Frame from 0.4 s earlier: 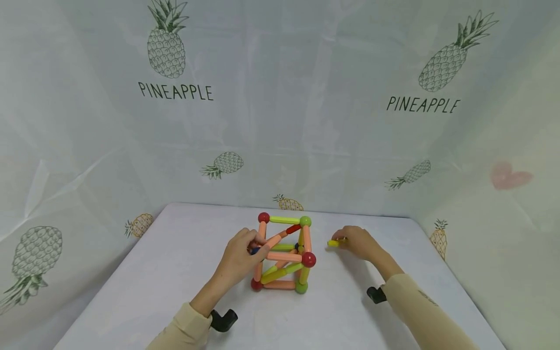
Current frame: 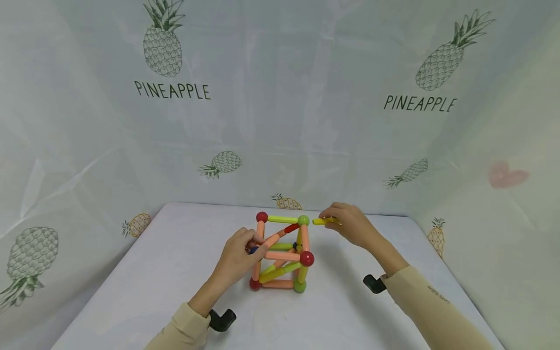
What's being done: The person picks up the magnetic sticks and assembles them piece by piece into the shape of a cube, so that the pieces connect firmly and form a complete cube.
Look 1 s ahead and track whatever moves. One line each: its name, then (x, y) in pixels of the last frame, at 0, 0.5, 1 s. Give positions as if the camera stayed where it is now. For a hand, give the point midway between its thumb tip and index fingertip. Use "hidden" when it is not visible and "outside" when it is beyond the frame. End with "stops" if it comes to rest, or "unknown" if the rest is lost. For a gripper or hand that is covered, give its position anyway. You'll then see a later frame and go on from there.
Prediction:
short yellow magnetic stick: (325, 221) (295, 225) (287, 230)
right hand: (324, 227) (296, 229) (288, 235)

